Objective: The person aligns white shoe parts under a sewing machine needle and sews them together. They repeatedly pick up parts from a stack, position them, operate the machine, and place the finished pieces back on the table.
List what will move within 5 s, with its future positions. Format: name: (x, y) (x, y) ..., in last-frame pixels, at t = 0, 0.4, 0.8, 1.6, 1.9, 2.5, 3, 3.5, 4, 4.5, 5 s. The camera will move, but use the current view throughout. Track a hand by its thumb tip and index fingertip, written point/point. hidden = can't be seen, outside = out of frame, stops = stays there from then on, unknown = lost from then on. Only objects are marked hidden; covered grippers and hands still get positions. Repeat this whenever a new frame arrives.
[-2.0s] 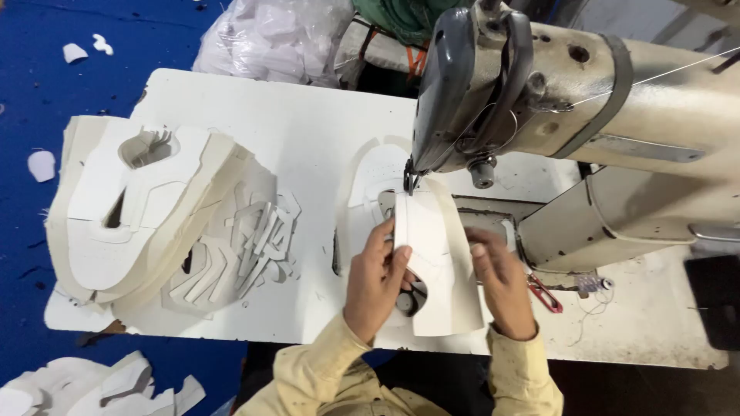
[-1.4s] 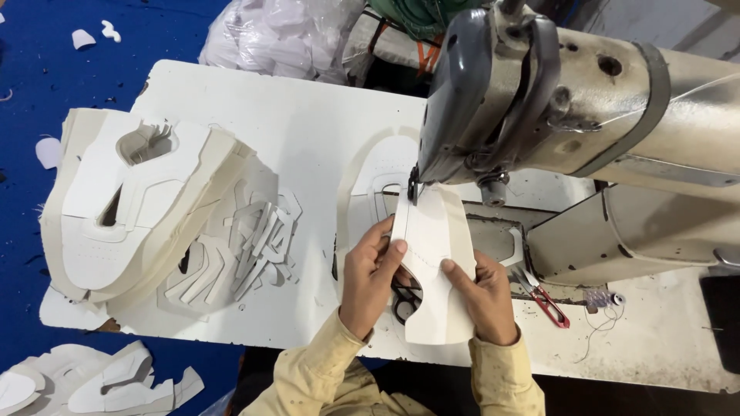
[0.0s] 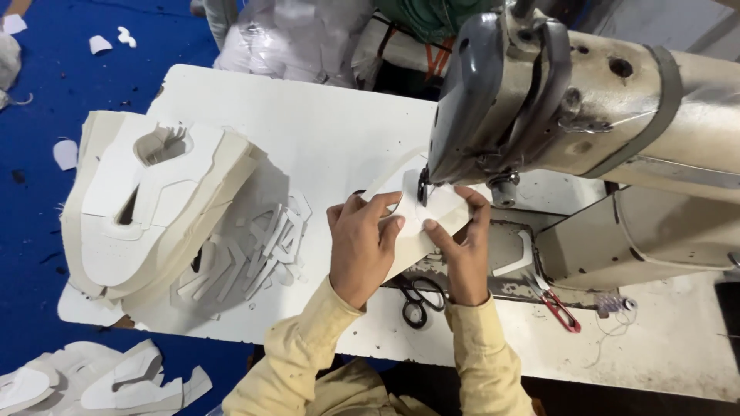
white shoe upper: (414, 214) (434, 189) (419, 206) stops
white shoe upper: (141, 199) (141, 199) (140, 179) (414, 315) (420, 296) (409, 301) (404, 311) (405, 308) (409, 304) (409, 293) (410, 296)
small white angled strip: hidden hidden hidden hidden hidden hidden (288, 277) (355, 320) (361, 313) (408, 301) (409, 301)
left hand: (403, 218)/(400, 196) (405, 158)/(412, 143) (168, 190)/(89, 185) (370, 347)/(374, 323) (374, 313)/(379, 300) (267, 212)/(254, 207) (310, 280)/(303, 274) (360, 345)/(362, 311) (362, 345)/(365, 322) (406, 328)/(406, 308) (406, 330)/(406, 308)
right hand: (428, 220)/(461, 188) (451, 213)/(467, 192) (459, 235)/(485, 198) (488, 343)/(531, 321) (419, 339)/(444, 311) (416, 338)/(427, 309) (410, 339)/(420, 309) (411, 336)/(419, 308) (425, 328)/(431, 296) (424, 326)/(423, 297) (424, 325)/(421, 295)

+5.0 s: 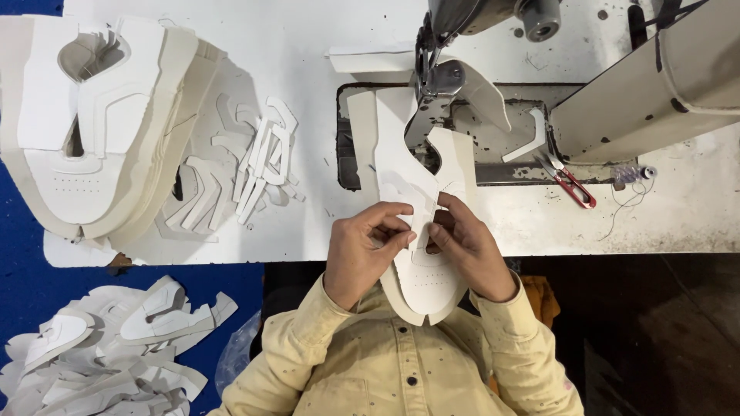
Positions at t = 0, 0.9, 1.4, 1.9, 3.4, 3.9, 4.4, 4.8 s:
white shoe upper: (414, 196) (414, 218) (412, 221) (426, 202) (392, 127) (393, 152) (400, 153) (457, 142)
small white angled strip: (413, 203) (416, 218) (414, 220) (420, 216) (405, 108) (420, 109) (428, 95) (427, 106)
left hand: (412, 234)/(411, 211) (395, 221)/(396, 207) (386, 218)/(390, 212) (397, 204)/(401, 198) (426, 78)/(431, 36) (418, 104)/(401, 74) (418, 83)/(399, 57) (415, 98)/(390, 72)
right hand: (430, 229)/(425, 199) (415, 269)/(428, 223) (409, 269)/(424, 224) (417, 261)/(431, 223) (425, 118)/(410, 127) (434, 116)/(422, 127) (459, 202)/(449, 177) (509, 195)/(531, 153)

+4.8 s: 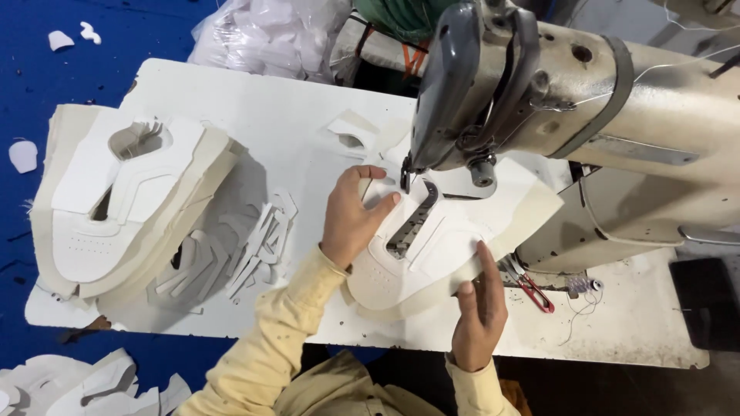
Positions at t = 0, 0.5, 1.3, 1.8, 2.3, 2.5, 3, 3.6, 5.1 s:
white shoe upper: (353, 136) (353, 136) (273, 88) (267, 114) (295, 118) stops
white shoe upper: (428, 231) (414, 236) (429, 226) (429, 226) (424, 235) (429, 229) (427, 216) (427, 206) (390, 187)
small white angled strip: (405, 202) (404, 208) (420, 203) (420, 203) (410, 210) (408, 209) (410, 198) (409, 189) (388, 180)
black scissors: hidden hidden (373, 274) (358, 268) (366, 274) (370, 276) (379, 284) stops
left hand: (396, 196)/(378, 176) (361, 208)/(326, 182) (310, 169)/(289, 159) (288, 151)/(273, 144) (401, 198)/(362, 149) (400, 204)/(386, 172) (399, 197)/(384, 166) (397, 197)/(384, 160) (355, 176)/(351, 165)
right hand: (467, 276)/(484, 243) (399, 304)/(410, 282) (362, 294)/(376, 278) (354, 286)/(368, 265) (490, 257)/(479, 225) (439, 278)/(461, 237) (451, 256)/(474, 208) (445, 240)/(471, 193) (621, 251)/(668, 230)

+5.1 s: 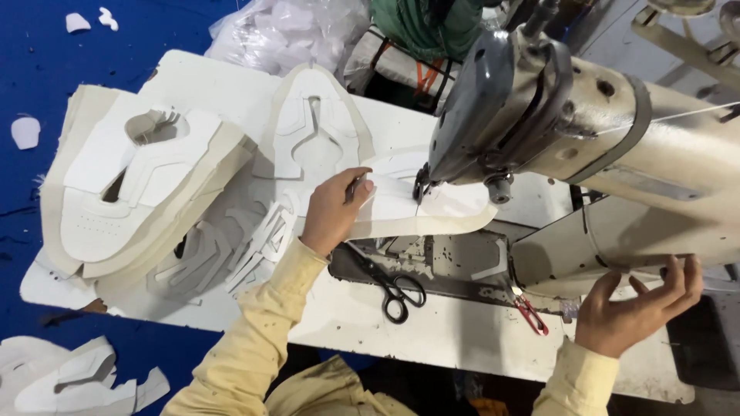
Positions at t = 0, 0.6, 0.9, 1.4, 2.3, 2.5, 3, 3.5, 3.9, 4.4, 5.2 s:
white shoe upper: (405, 196) (402, 232) (402, 217) (405, 206) (408, 190) (420, 184) (385, 200) stops
white shoe upper: (125, 179) (125, 179) (125, 179) (125, 179) (125, 179) (125, 179) (132, 169) (229, 198) (415, 290) (408, 295) (404, 291)
small white angled strip: (399, 191) (398, 238) (400, 232) (401, 213) hidden hidden hidden hidden hidden hidden hidden
left hand: (370, 184)/(365, 173) (399, 257)/(395, 233) (400, 239)/(398, 218) (400, 209)/(391, 189) (392, 181)/(400, 166) (384, 168)/(392, 156) (120, 174)/(45, 181) (215, 245)/(197, 228) (381, 322)/(381, 301) (261, 208)/(248, 204) (237, 185)/(237, 182)
right hand: (616, 275)/(661, 257) (432, 272)/(428, 263) (435, 256)/(430, 249) (425, 234)/(419, 234) (419, 211)/(441, 191) (430, 213)/(448, 193) (452, 219)/(465, 193) (385, 319)/(379, 297) (420, 335)/(446, 299) (395, 331)/(413, 305) (400, 320)/(412, 291)

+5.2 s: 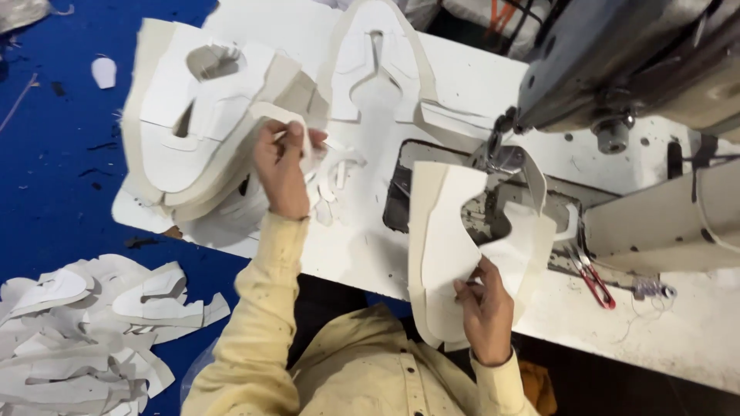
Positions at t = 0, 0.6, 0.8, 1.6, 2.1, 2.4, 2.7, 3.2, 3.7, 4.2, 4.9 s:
white shoe upper: (468, 254) (455, 242) (453, 239) (459, 246) (447, 253) (446, 249) (448, 250) (475, 250) (446, 214) (452, 182) (443, 196)
small white angled strip: (291, 121) (421, 253) (439, 249) (452, 252) (451, 262) (445, 259) (446, 258) (467, 272) (459, 217) (446, 174) (477, 176)
left hand: (302, 128)/(302, 124) (421, 270)/(420, 269) (441, 274)/(438, 270) (443, 272)/(436, 260) (426, 252)/(428, 246) (423, 251)/(424, 241) (422, 248)/(424, 243) (463, 245)/(459, 233) (479, 191)/(480, 163) (478, 155)/(489, 134) (479, 168)/(467, 139)
right hand: (460, 283)/(476, 255) (462, 274)/(471, 240) (465, 273)/(471, 238) (441, 291)/(469, 240) (436, 302)/(467, 251) (431, 299)/(464, 251) (431, 300)/(465, 253) (483, 297)/(467, 283) (467, 222)/(453, 225) (457, 180)/(440, 189) (490, 175)/(478, 194)

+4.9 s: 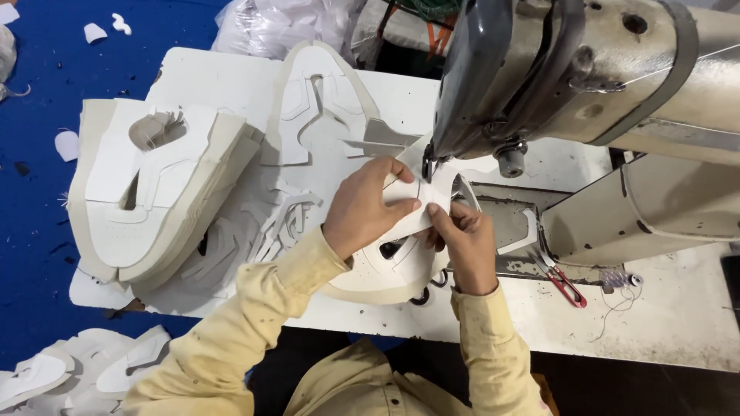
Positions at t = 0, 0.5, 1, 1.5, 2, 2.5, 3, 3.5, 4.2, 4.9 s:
white shoe upper: (382, 139) (382, 139) (382, 139) (382, 139) (338, 193) (256, 146) (268, 157) (321, 113) stops
white shoe upper: (393, 231) (397, 235) (469, 239) (451, 233) (451, 224) (451, 224) (451, 224) (450, 235) (452, 219) (449, 225)
small white angled strip: (422, 208) (422, 197) (426, 201) (432, 210) (439, 206) (439, 206) (439, 206) (437, 214) (437, 198) (431, 204)
black scissors: (425, 291) (425, 291) (425, 291) (410, 304) (398, 314) (384, 267) (385, 272) hidden hidden hidden
left hand: (418, 204)/(402, 178) (414, 187)/(405, 162) (415, 193)/(400, 167) (410, 221)/(391, 185) (366, 169)/(370, 154) (331, 189)/(319, 183) (300, 154)/(284, 135) (425, 203)/(383, 152) (423, 194)/(406, 156) (418, 220)/(408, 187)
right hand: (432, 207)/(426, 225) (450, 267)/(447, 250) (498, 299)/(512, 269) (509, 277)/(519, 245) (405, 300)/(408, 278) (377, 291)/(395, 272) (382, 293)/(393, 275) (504, 257)/(528, 220) (480, 248)/(509, 212) (468, 264)/(492, 231)

